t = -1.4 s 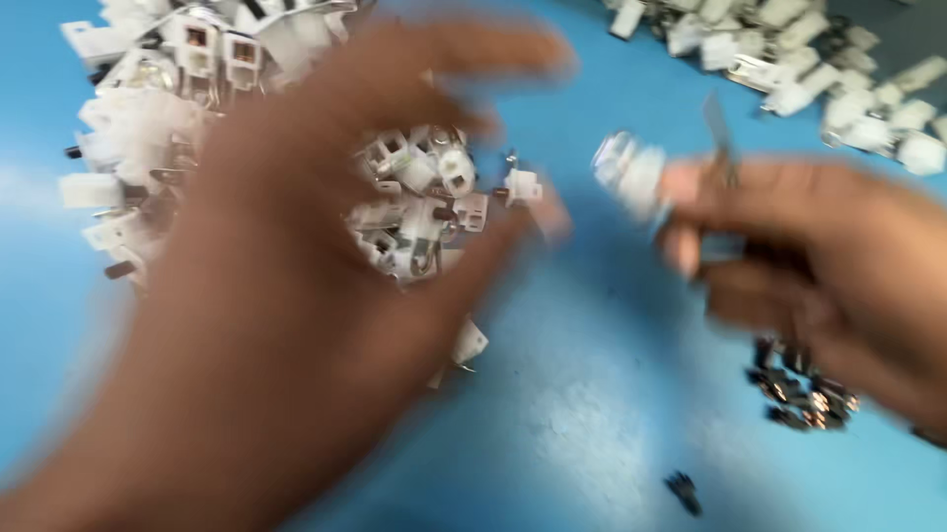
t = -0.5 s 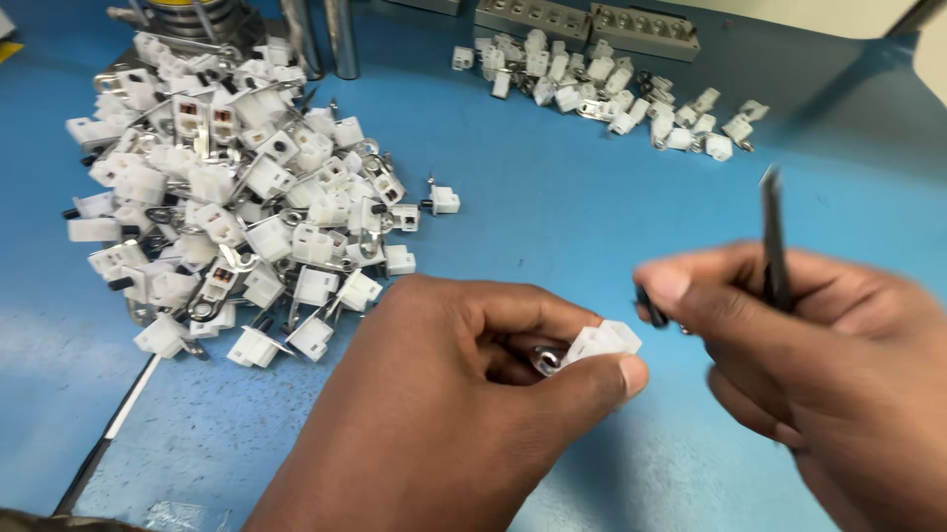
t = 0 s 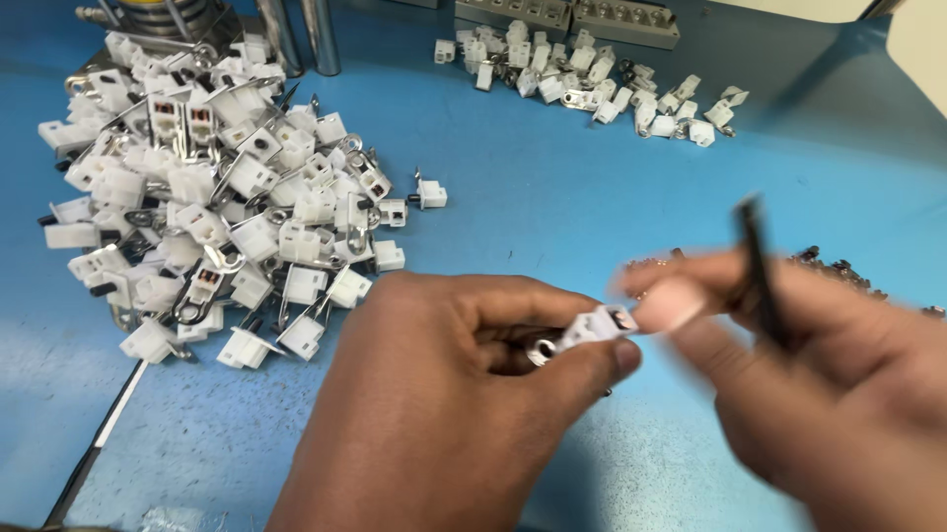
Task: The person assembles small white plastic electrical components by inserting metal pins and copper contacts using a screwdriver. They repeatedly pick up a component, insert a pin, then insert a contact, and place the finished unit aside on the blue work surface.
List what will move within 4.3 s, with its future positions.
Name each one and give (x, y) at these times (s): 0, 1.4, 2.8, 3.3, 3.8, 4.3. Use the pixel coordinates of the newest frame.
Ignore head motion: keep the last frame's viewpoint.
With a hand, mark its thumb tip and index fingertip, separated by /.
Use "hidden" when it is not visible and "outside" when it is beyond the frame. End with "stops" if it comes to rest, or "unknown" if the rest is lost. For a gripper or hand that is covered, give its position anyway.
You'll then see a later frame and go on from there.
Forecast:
black metal tweezers: (762, 288) hidden (808, 242) (786, 241) (753, 195) (512, 83)
white plastic housing with metal tab: hidden hidden (606, 304) (580, 289) (594, 311) hidden
black pin with copper contact: hidden hidden (641, 275) (603, 280) hidden hidden
left hand: (622, 346)/(606, 325) (226, 115)/(203, 90) (629, 335)/(609, 343) (606, 325)/(591, 312) (609, 352)/(596, 327) (215, 108)/(202, 101)
right hand: (650, 295)/(641, 269) (481, 79)/(501, 107) (672, 237)/(661, 209) (755, 177)/(728, 164) (670, 144)/(669, 135) (502, 114)/(507, 118)

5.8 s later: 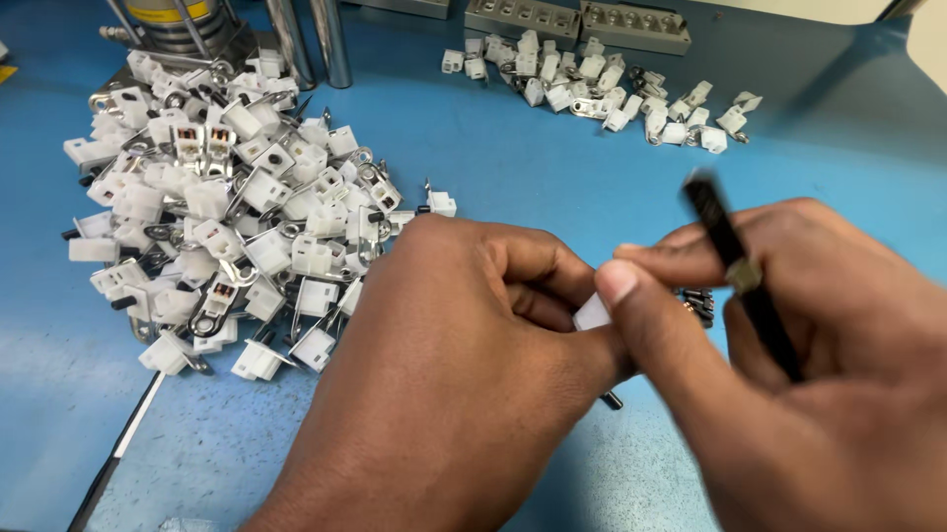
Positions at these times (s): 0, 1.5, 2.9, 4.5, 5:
black metal tweezers: (747, 284) (491, 72) (788, 212) hidden (568, 269)
left hand: (645, 335)/(609, 347) (258, 118)/(213, 126) (658, 360)/(622, 356) unknown
right hand: (651, 289)/(671, 285) (489, 89)/(499, 98) (673, 229)/(675, 229) (464, 86)/(472, 87) (561, 270)/(561, 306)

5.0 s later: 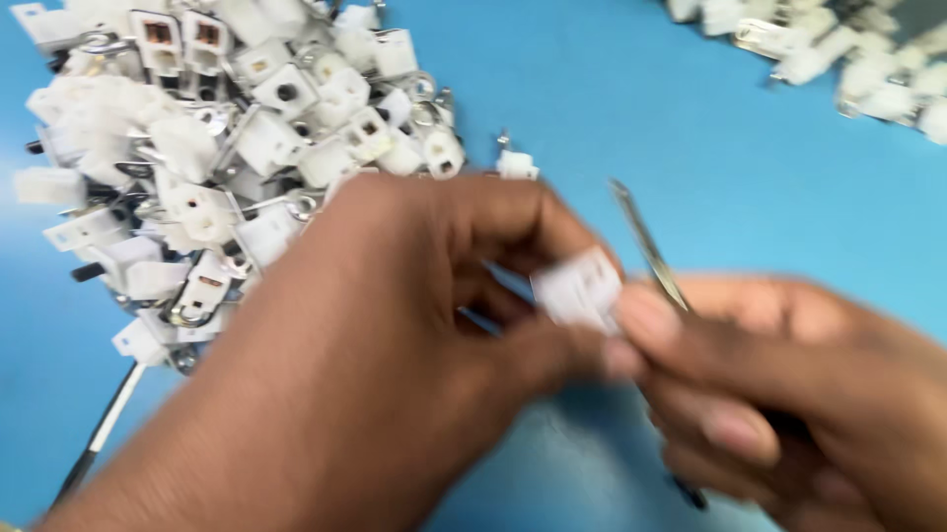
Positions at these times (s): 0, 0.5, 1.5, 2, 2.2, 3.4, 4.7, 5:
black metal tweezers: (678, 299) (893, 285) hidden hidden (847, 283) (849, 364) outside outside
white plastic housing with metal tab: (579, 290) (732, 452) (756, 524) (739, 477) (669, 472) hidden hidden hidden
white plastic housing with metal tab: hidden hidden hidden hidden hidden outside outside (727, 476)
black pin with copper contact: hidden hidden hidden hidden hidden hidden outside (769, 456)
left hand: (597, 335)/(589, 307) outside/(717, 521) outside outside (721, 521)/(640, 495) outside outside (792, 531)/(757, 494)
right hand: (668, 299)/(652, 342) (823, 319)/(831, 305) unknown

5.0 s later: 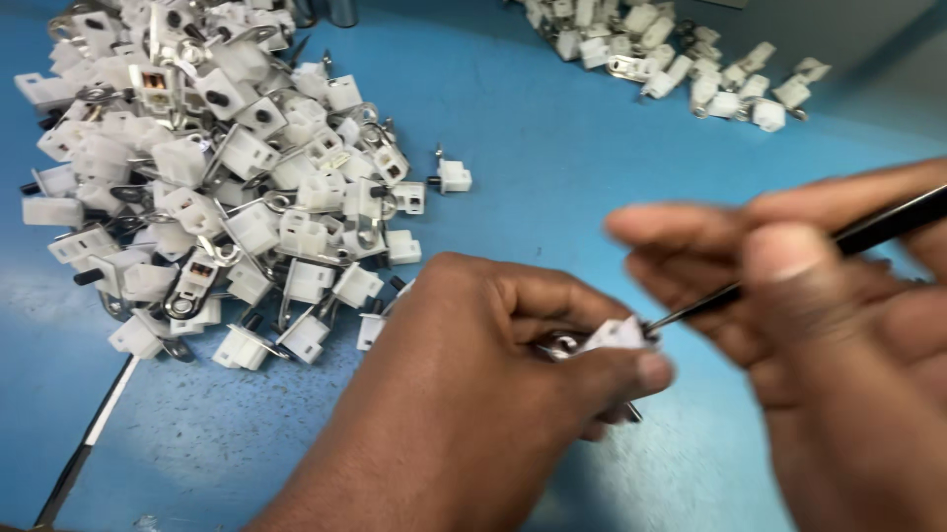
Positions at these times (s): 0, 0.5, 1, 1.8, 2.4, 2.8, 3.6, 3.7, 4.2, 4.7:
black metal tweezers: (836, 244) (783, 172) (657, 165) (633, 137) (685, 260) (789, 308) (771, 334) (773, 338) outside outside
white plastic housing with metal tab: (614, 338) (614, 275) (512, 303) hidden hidden (210, 85) stops
white plastic housing with metal tab: hidden hidden hidden (603, 173) (597, 288) (607, 425) (671, 381) (674, 388) (695, 381) (677, 361)
black pin with copper contact: hidden hidden hidden hidden hidden hidden hidden hidden (770, 336) (735, 321)
left hand: (665, 371)/(650, 367) (643, 324)/(622, 319) (531, 322)/(524, 308) (291, 57)/(267, 48) (385, 179)/(373, 85) (620, 464)/(607, 419) (701, 440)/(673, 396) (710, 444)/(681, 402) (729, 448)/(687, 405) (719, 428)/(692, 381)
right hand: (778, 238)/(772, 222) (721, 124)/(714, 116) (629, 153)/(607, 152) (590, 189)/(614, 163) (602, 308)/(633, 293) (730, 338)/(748, 316) (731, 364)/(757, 348) (724, 370)/(756, 358) (787, 302)/(767, 308) (915, 234)/(847, 235)

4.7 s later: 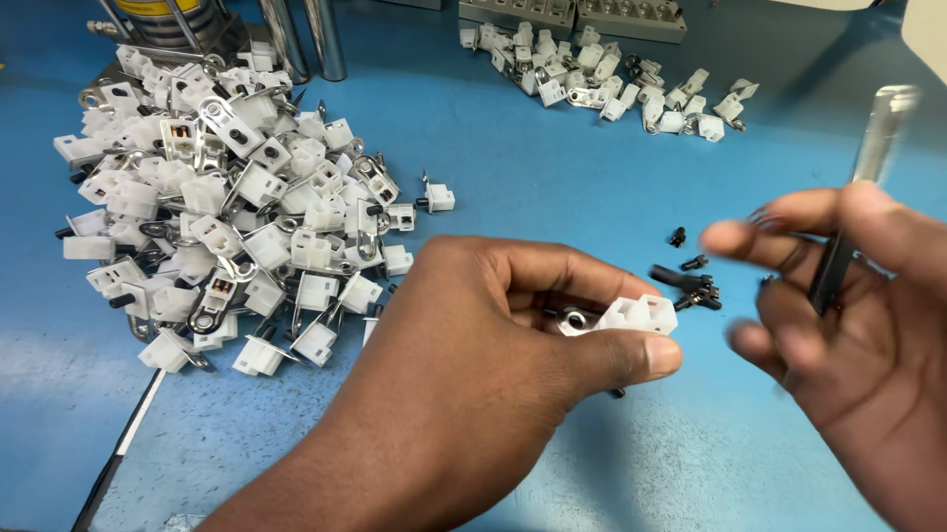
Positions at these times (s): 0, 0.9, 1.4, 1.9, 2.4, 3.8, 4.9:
black metal tweezers: (843, 236) (792, 349) (858, 279) (821, 256) (783, 308) (755, 361) (800, 244)
white plastic housing with metal tab: (633, 318) (602, 335) (587, 343) (561, 359) (528, 359) (585, 371) (610, 341)
black pin with copper contact: (673, 278) (605, 280) (676, 267) (714, 281) (648, 285) hidden (622, 323)
left hand: (667, 360)/(651, 337) (608, 288)/(603, 264) (647, 244)/(670, 280) (675, 258)/(701, 289) (624, 268)/(650, 298) (616, 365)/(609, 383) (655, 379)/(619, 342)
right hand: (809, 200)/(763, 209) (728, 348)/(718, 354) (785, 277)/(740, 275) (776, 269)/(725, 311) (686, 308)/(677, 271) (699, 367)/(710, 356) (806, 220)/(796, 221)

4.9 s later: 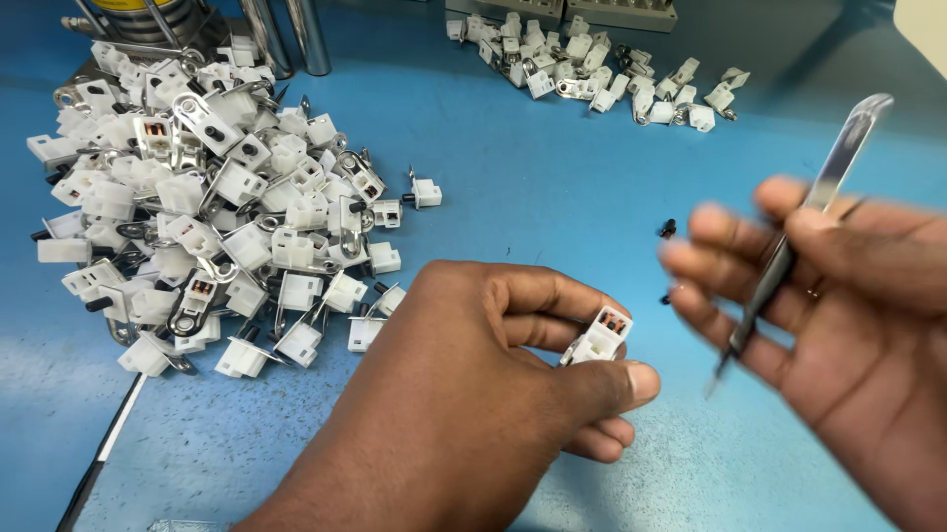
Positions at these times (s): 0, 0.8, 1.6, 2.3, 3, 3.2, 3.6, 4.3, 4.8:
black metal tweezers: (792, 236) (723, 199) (564, 69) (698, 206) (677, 267) (731, 252) (782, 187) (631, 93) (654, 323)
white plastic housing with metal tab: (599, 338) (586, 320) hidden hidden hidden hidden hidden hidden hidden
white plastic housing with metal tab: hidden hidden (543, 80) (540, 311) (582, 369) (600, 360) (616, 348) hidden hidden
white plastic housing with metal tab: hidden hidden hidden hidden hidden hidden hidden (600, 101) (523, 304)
black pin with copper contact: (667, 229) (667, 229) (667, 229) hidden hidden (628, 358) (645, 344) hidden hidden
left hand: (644, 377)/(608, 339) (633, 341)/(625, 329) unknown
right hand: (797, 211)/(786, 213) (674, 159)/(629, 199) (536, 103)/(555, 104) (669, 243)/(678, 235) (630, 360)/(635, 308) (708, 215)/(669, 224) (779, 159)/(746, 145) (595, 121)/(614, 137) (591, 339)/(602, 319)

